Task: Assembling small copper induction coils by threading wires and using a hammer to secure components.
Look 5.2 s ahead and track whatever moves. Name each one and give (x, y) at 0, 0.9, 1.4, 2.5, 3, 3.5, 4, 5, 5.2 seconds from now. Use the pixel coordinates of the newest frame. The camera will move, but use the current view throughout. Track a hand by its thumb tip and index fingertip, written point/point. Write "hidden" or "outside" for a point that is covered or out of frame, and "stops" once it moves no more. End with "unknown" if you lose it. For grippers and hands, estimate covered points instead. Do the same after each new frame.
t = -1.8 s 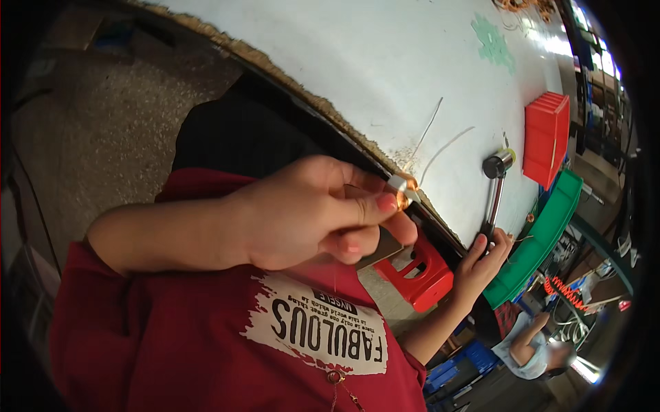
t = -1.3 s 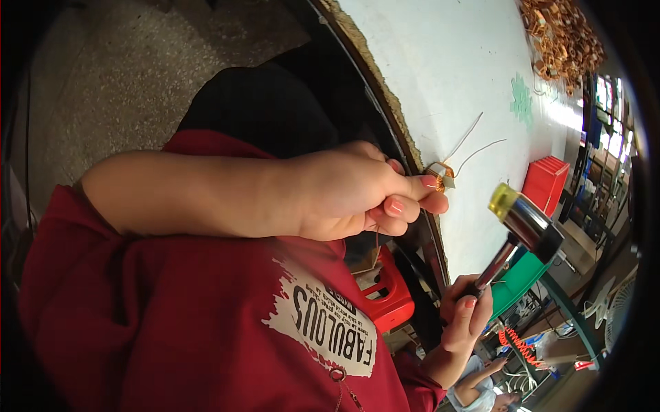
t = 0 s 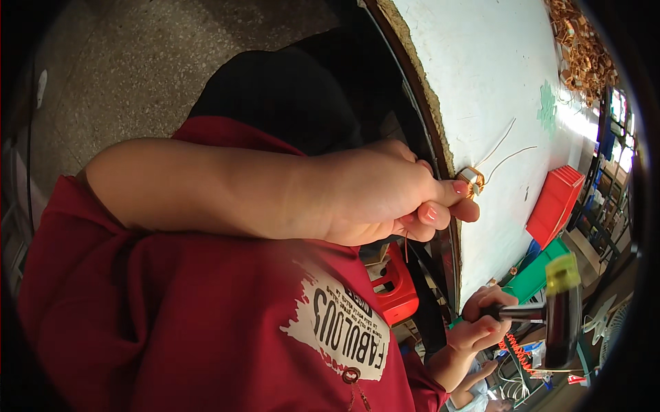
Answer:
small mallet with yellow tip and black handle: (529, 313) (526, 276) (497, 217) (493, 229) (502, 245) stops
copper-wound ring coil: (470, 182) (464, 207) hidden hidden hidden hidden hidden hidden hidden
left hand: (459, 188)/(462, 211) (450, 210)/(449, 213) unknown
right hand: (499, 324)/(478, 304) (504, 299)/(503, 281) (484, 234)/(478, 236) (473, 252)/(473, 264) (567, 123)/(582, 124) unknown

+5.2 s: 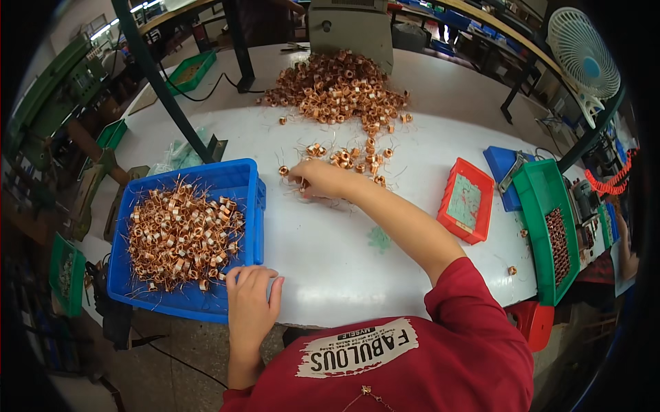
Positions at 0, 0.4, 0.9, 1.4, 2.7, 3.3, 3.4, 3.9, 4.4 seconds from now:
copper-wound ring coil: hidden hidden hidden (359, 117) (375, 286) (381, 299) (382, 302) (356, 268) (360, 270)
left hand: (280, 282)/(277, 279) (280, 282)/(277, 278) (279, 281)/(276, 279) (280, 280)/(278, 277) (362, 285)/(379, 271) (371, 303)/(386, 292) (371, 306)/(385, 295) (358, 275)/(361, 253) (356, 279)/(360, 258)
right hand: (307, 192)/(295, 183) (311, 196)/(304, 191) (311, 166)/(302, 150) (356, 141)/(348, 112) (395, 265)/(391, 268) (366, 248)/(385, 270) (360, 257)/(379, 281) (390, 280)/(377, 295) (373, 320)/(370, 320)

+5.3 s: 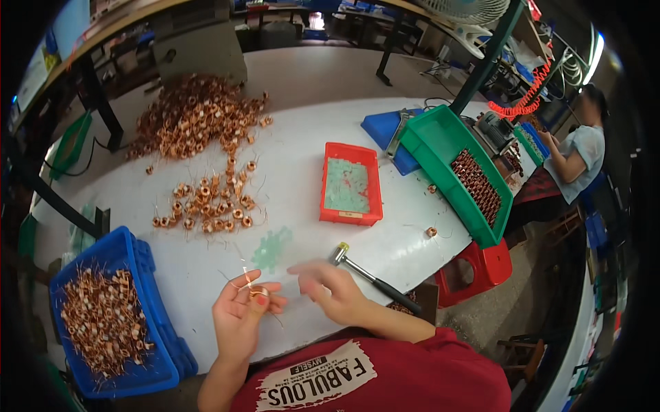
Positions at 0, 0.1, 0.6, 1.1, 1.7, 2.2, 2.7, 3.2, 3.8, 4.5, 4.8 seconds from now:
copper-wound ring coil: (258, 294) (280, 300) (309, 307) (304, 311) (254, 280) (253, 286) (246, 278) (280, 293) (260, 314) (222, 295) (226, 293)
left hand: (266, 300)/(257, 278) (288, 301)/(272, 272) (316, 310)/(292, 292) (308, 321)/(277, 308) (258, 283)/(258, 256) (245, 286)/(265, 270) (244, 278)/(253, 262) (283, 301)/(275, 270) (261, 309)/(267, 315) (223, 297)/(235, 295) (227, 293)/(238, 291)
right hand: (298, 298)/(286, 277) (301, 266)/(287, 259) (294, 278)/(296, 297) (312, 271)/(311, 294) (291, 289)/(280, 286) (302, 303)/(291, 299) (297, 304)/(283, 299) (285, 287)/(283, 288) (320, 204)/(314, 212) (268, 248)/(267, 243) (267, 250)/(268, 245)

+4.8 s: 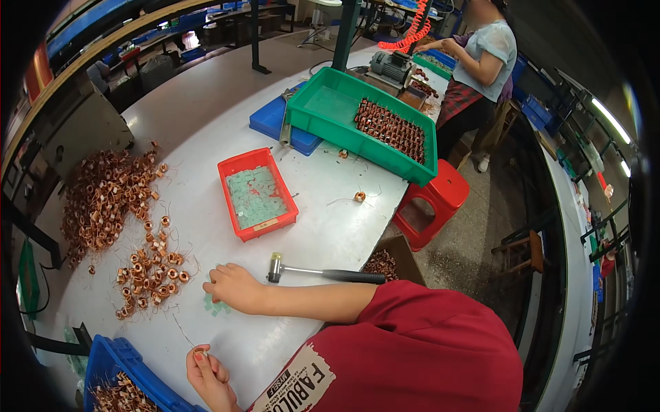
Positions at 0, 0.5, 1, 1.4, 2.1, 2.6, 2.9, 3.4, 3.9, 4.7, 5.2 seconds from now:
copper-wound ring coil: (201, 353) (231, 333) (235, 336) (238, 336) (242, 335) (245, 335) (247, 334) (252, 344) (227, 367) stops
small dark flat shim: hidden hidden (247, 327) (248, 331) hidden hidden hidden (261, 332) hidden hidden hidden
left hand: (201, 353)/(209, 346) (232, 341)/(238, 325) (236, 343)/(247, 333) (239, 341)/(249, 331) (238, 357)/(245, 351) (243, 355)/(246, 345) (252, 342)/(257, 333) (261, 352)/(270, 346) (244, 370)/(231, 369) (233, 365)/(202, 372) (231, 366)/(208, 370)
right hand: (217, 294)/(215, 289) (236, 298)/(228, 295) (249, 331)/(237, 331) (249, 331)/(235, 336) (247, 357)/(242, 352) (251, 352)/(245, 347) (262, 335)/(245, 330) (262, 341)/(258, 339) (253, 354)/(252, 353) (226, 360)/(226, 358) (228, 363)/(227, 362)

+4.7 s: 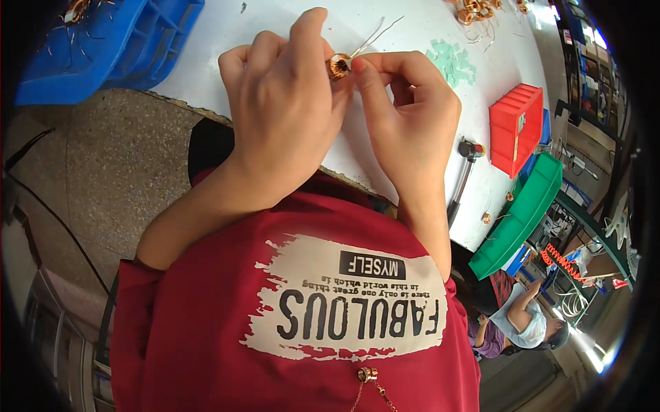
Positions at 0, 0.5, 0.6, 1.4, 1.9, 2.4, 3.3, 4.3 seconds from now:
small mallet with yellow tip and black handle: (460, 187) (460, 187) (460, 187) (475, 186) (401, 118) (440, 116) (396, 117) (483, 157)
copper-wound ring coil: (339, 67) (338, 63) (340, 57) (343, 62) (347, 66) (353, 69) hidden hidden
left hand: (330, 75)/(331, 14) (328, 72)/(336, 30) (330, 72)/(342, 36) (338, 77)/(346, 62) (344, 74)/(332, 20) (345, 73)/(334, 21) (345, 70)/(340, 29) (370, 78)/(383, 41)
right hand: (361, 71)/(364, 71) (353, 73)/(355, 70) (353, 75)/(355, 71) (459, 203)/(458, 200) (400, 156)/(390, 175) (428, 150)/(415, 177) (404, 145)/(409, 167) (469, 175)/(450, 183)

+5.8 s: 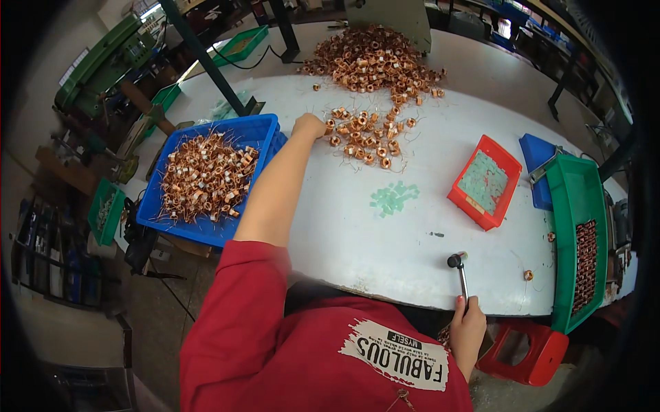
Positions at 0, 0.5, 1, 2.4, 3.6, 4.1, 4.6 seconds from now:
small mallet with yellow tip and black handle: (463, 285) (460, 285) hidden (459, 287) (479, 276) stops
copper-wound ring coil: hidden hidden hidden (350, 32) (447, 264) (442, 246) (441, 262)
left hand: (316, 128)/(312, 133) (323, 106)/(319, 104) (343, 85)/(342, 74) (362, 43)/(359, 35) (441, 270)/(453, 257) (437, 253)/(445, 240) (428, 263)/(442, 251)

